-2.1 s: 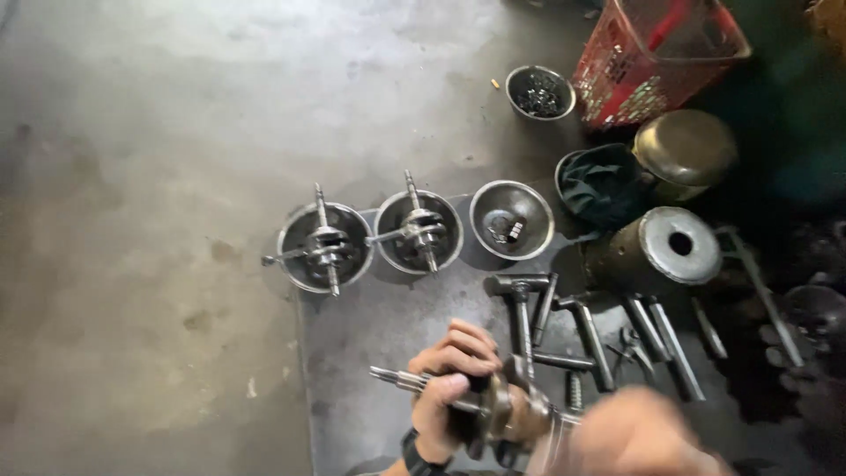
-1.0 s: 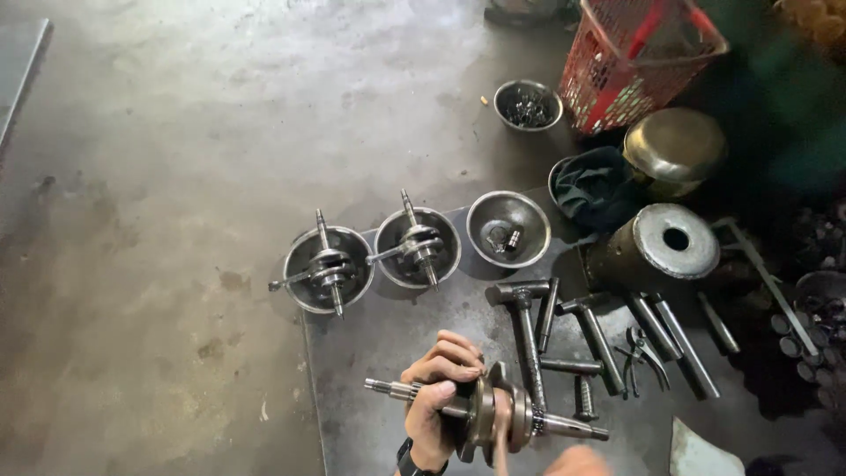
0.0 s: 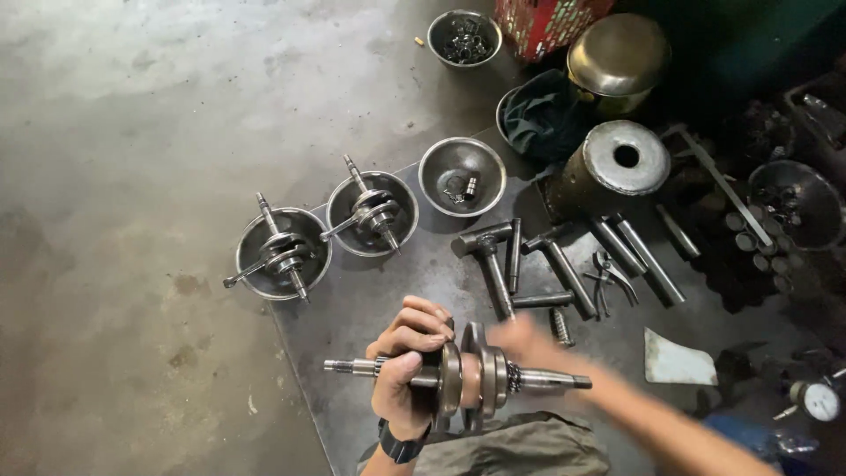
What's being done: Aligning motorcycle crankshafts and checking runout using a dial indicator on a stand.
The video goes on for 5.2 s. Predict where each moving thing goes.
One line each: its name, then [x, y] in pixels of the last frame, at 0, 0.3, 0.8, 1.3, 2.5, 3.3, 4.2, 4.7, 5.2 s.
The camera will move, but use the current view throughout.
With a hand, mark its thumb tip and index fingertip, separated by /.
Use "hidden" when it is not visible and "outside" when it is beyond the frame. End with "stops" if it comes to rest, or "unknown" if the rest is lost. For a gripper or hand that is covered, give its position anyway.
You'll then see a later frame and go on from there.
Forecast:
crankshaft with copper-coloured connecting rod: [471, 378] [473, 384] [456, 375] [469, 390] [478, 389] [469, 378] [457, 378] [455, 365] [448, 369]
right hand: [490, 381]/[490, 377] [504, 350]/[493, 359] [487, 436]/[490, 430] [522, 396]/[521, 388] [505, 385]/[505, 376] [512, 425]/[500, 403] [488, 347]/[466, 331] [500, 344]/[465, 328] [501, 431]/[478, 431]

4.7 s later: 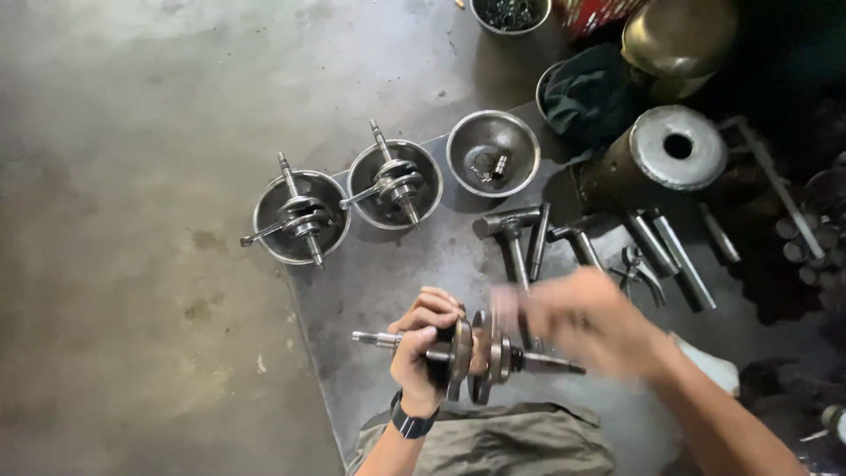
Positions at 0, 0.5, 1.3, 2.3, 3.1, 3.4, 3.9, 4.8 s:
crankshaft with copper-coloured connecting rod: [477, 354] [469, 357] [477, 364] [488, 367] [496, 382] [503, 362] [556, 332] [429, 336]
left hand: [430, 340]/[457, 326] [426, 341]/[451, 328] [432, 348]/[458, 335] [441, 346]/[465, 335] [457, 352]/[479, 348] [463, 339]/[482, 334] [509, 344]/[503, 326] [396, 304]/[437, 293]
right hand: [526, 339]/[491, 319] [518, 426]/[494, 424] [509, 430]/[491, 421] [605, 280]/[583, 244] [491, 307]/[474, 344] [519, 328]/[515, 327] [586, 299]/[562, 306] [446, 372]/[482, 274]

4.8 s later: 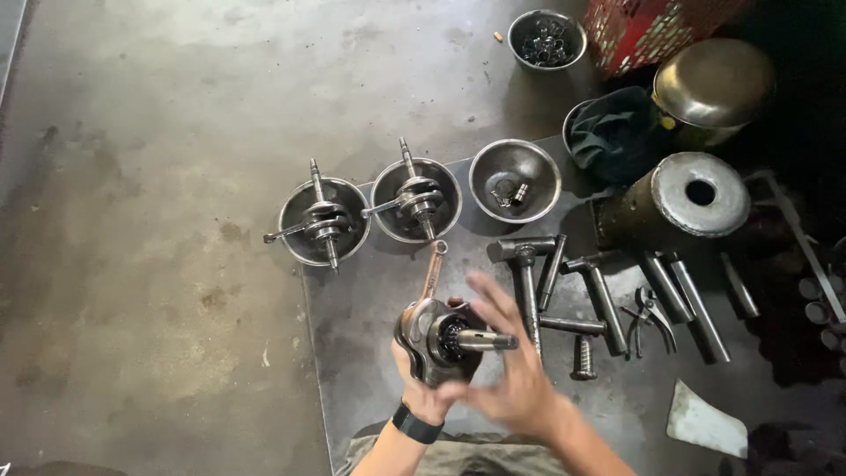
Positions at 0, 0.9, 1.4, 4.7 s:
crankshaft with copper-coloured connecting rod: [439, 341] [451, 356] [488, 382] [684, 144]
olive-grey rag: [469, 457] [469, 457] [469, 457] [531, 429]
left hand: [409, 309]/[449, 301] [426, 319]/[451, 317] [462, 335]/[502, 344] [453, 371]/[460, 366]
right hand: [453, 377]/[492, 283] [476, 366]/[509, 292] [545, 323]/[522, 303] outside

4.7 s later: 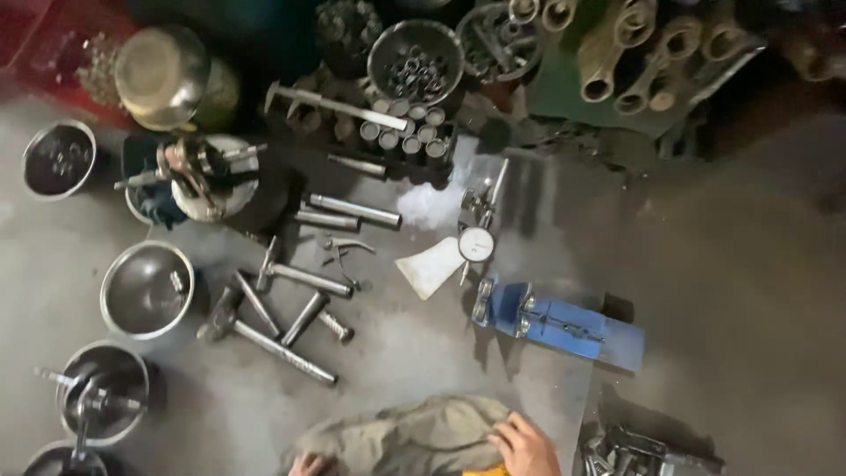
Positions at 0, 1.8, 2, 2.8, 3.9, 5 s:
olive-grey rag: [403, 439] [458, 404] [458, 404] [492, 397] [477, 397] [473, 320]
left hand: [336, 462]/[338, 450] [347, 325]/[346, 311] [367, 283]/[362, 252] [511, 362]/[516, 290] [518, 362]/[532, 306] [463, 307]/[468, 233]

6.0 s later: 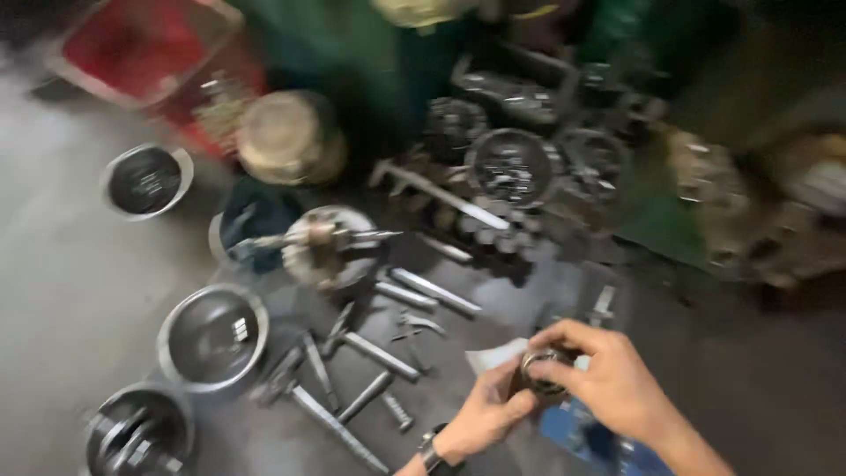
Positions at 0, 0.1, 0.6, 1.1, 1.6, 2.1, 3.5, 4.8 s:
crankshaft with copper-coloured connecting rod: [321, 242] [321, 242] [321, 242] [423, 288] outside outside outside outside
steel ball bearing: [545, 372] [493, 386] outside [295, 465] [483, 439] [530, 436] [583, 454] [640, 465]
left hand: [530, 395]/[543, 356] [490, 396]/[515, 376] outside/[320, 466] outside/[305, 438] [443, 439]/[500, 415] [494, 442]/[540, 414] outside/[548, 376] [607, 446]/[616, 387]
right hand: [545, 356]/[541, 338] [494, 345]/[493, 333] [334, 345]/[332, 300] [418, 287]/[414, 282] outside outside outside outside

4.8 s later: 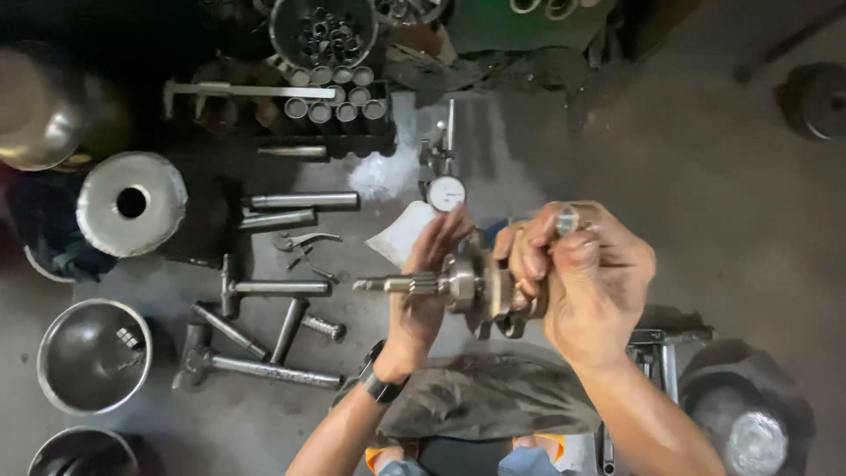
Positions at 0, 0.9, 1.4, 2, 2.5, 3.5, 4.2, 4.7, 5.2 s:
crankshaft with copper-coloured connecting rod: [513, 288] [420, 315] [420, 320] [390, 325] [416, 324] [535, 248] [515, 250] [517, 241] [499, 260]
steel ball bearing: [459, 283] [389, 311] [388, 318] [358, 325] [382, 322] [500, 246] [489, 250] [487, 243] [469, 261]
blue sliding roller support of the truing stand: hidden [502, 243] [502, 243] [516, 245] [533, 245] hidden hidden hidden hidden
left hand: [446, 282]/[447, 227] [358, 287]/[427, 278] [357, 295]/[425, 289] [329, 302]/[401, 298] [354, 297]/[423, 291] [476, 263]/[479, 256] [469, 261]/[475, 269] [466, 264]/[466, 260] [458, 269]/[460, 254]
right hand: [574, 236]/[535, 241] [538, 264]/[530, 257] [569, 245]/[590, 231] [499, 263]/[501, 233] [518, 267]/[520, 219] [579, 217]/[555, 218] [534, 216]/[523, 225] [578, 245]/[539, 251] [538, 271]/[551, 232]

